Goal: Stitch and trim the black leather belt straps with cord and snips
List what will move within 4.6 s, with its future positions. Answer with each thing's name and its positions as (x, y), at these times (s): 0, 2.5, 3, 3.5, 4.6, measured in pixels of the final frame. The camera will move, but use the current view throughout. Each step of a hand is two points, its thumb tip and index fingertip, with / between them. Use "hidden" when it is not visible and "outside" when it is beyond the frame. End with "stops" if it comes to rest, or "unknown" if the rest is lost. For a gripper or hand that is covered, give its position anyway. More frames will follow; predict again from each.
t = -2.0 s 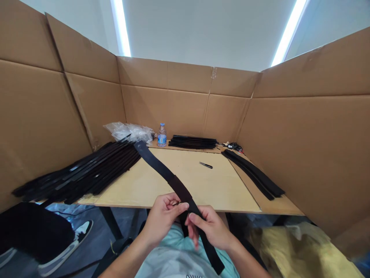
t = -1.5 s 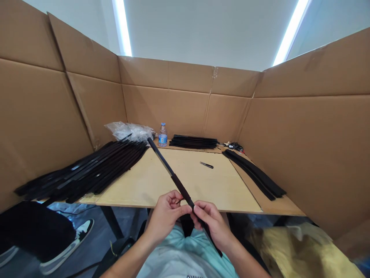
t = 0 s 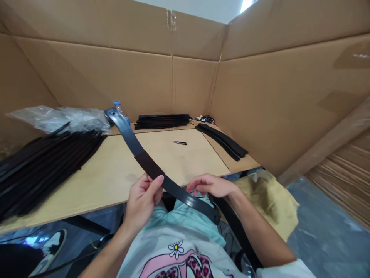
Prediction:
black strap partly wrapped in cord: (160, 178) hidden (110, 165) (116, 173) (151, 181)
thin dark cord: hidden hidden (172, 215) (158, 207) (143, 184)

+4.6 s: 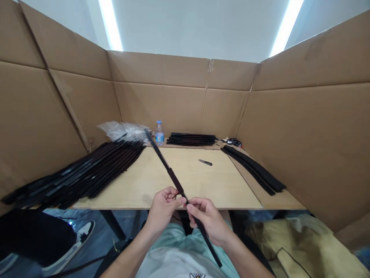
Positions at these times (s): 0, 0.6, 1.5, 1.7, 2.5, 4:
black strap partly wrapped in cord: (183, 195) (187, 196) (189, 200) (186, 198) (186, 203) (184, 200)
left hand: (189, 200)/(180, 197) (191, 204)/(182, 205) (192, 202)/(184, 212) (189, 198)/(183, 204) unknown
right hand: (187, 205)/(187, 210) (193, 200)/(192, 203) (194, 196)/(190, 216) (191, 202)/(184, 209) (189, 214)/(194, 213) (183, 220)/(191, 215)

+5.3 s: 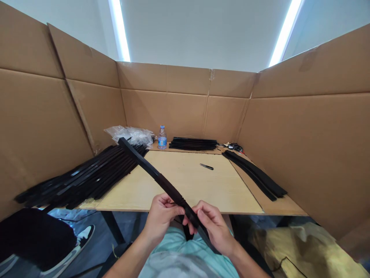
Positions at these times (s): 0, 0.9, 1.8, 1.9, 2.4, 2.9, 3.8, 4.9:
black strap partly wrapped in cord: (183, 204) (184, 198) (185, 200) (186, 198) (185, 197) (186, 196) (188, 197) (189, 199)
thin dark cord: (172, 204) (177, 199) (177, 203) (177, 202) (180, 200) (180, 200) (180, 201) (178, 207)
left hand: (189, 210)/(183, 207) (187, 202)/(179, 204) (193, 207)/(185, 202) (191, 205)/(181, 206) (191, 201)/(180, 203) (189, 199)/(179, 206) (192, 206)/(180, 205) (192, 208)/(180, 212)
right hand: (197, 213)/(193, 220) (195, 207)/(190, 206) (186, 221)/(189, 212) (185, 225)/(193, 214) (190, 209)/(187, 199) (196, 203)/(194, 208) (194, 208)/(192, 204) (190, 215)/(196, 211)

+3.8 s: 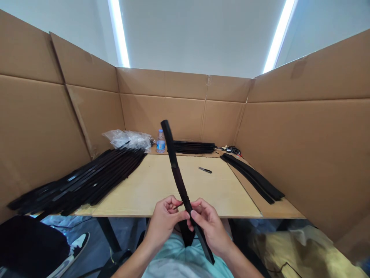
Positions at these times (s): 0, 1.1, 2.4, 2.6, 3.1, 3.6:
left hand: (190, 210)/(178, 209) (190, 212)/(178, 217) (191, 213)/(178, 217) (189, 208)/(180, 216) (192, 215)/(181, 218) (194, 211)/(189, 215)
right hand: (192, 212)/(190, 208) (188, 219)/(194, 215) (186, 225)/(191, 217) (193, 214)/(194, 214) (186, 230)/(184, 209) (193, 206)/(188, 218)

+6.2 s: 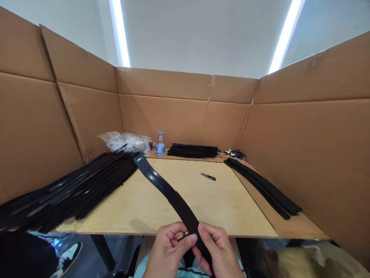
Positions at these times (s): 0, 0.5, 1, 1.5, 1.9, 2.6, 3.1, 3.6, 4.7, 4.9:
black strap partly wrapped in cord: (193, 227) (193, 225) (193, 235) (193, 238) (195, 230) (192, 229) (188, 230) (191, 225) (187, 228) (185, 229)
thin dark cord: (182, 237) (181, 236) hidden hidden hidden hidden hidden hidden (178, 237) (174, 233)
left hand: (199, 236)/(199, 238) (198, 233)/(193, 242) (200, 262)/(201, 239) (195, 250)/(202, 245) (203, 240)/(205, 249) (193, 228)/(186, 244) (199, 245)/(194, 230) (194, 235)/(184, 241) (188, 229)/(176, 235) (194, 242)/(184, 230)
right hand: (197, 224)/(194, 250) (200, 226)/(191, 248) (192, 260)/(182, 225) (200, 235)/(184, 228) (198, 229)/(192, 254) (191, 246)/(181, 233) (186, 269)/(183, 231) (191, 250)/(198, 238) (199, 245)/(195, 242) (192, 261)/(187, 229)

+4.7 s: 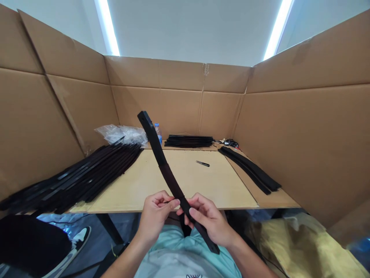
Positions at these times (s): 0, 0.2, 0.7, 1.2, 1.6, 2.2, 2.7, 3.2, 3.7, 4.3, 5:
black strap partly wrapped in cord: (182, 200) (180, 201) (182, 198) (181, 200) (184, 198) (182, 197) (188, 200) (181, 201) (188, 201) (189, 200) (185, 201)
left hand: (182, 201)/(173, 206) (186, 209)/(180, 202) (184, 202)/(175, 211) (189, 213)/(180, 209) (186, 203)/(177, 212) (187, 207)/(187, 209) (189, 207)/(187, 222) (188, 208)/(188, 210) (190, 209)/(185, 223) (188, 206)/(178, 222) (189, 207)/(189, 213)
right hand: (190, 209)/(188, 210) (185, 220)/(181, 201) (193, 204)/(194, 212) (182, 229)/(187, 215) (189, 208)/(194, 212) (184, 214)/(180, 206) (185, 214)/(194, 209) (186, 217)/(183, 204) (187, 215)/(196, 210) (193, 201)/(199, 213) (184, 223)/(182, 195)

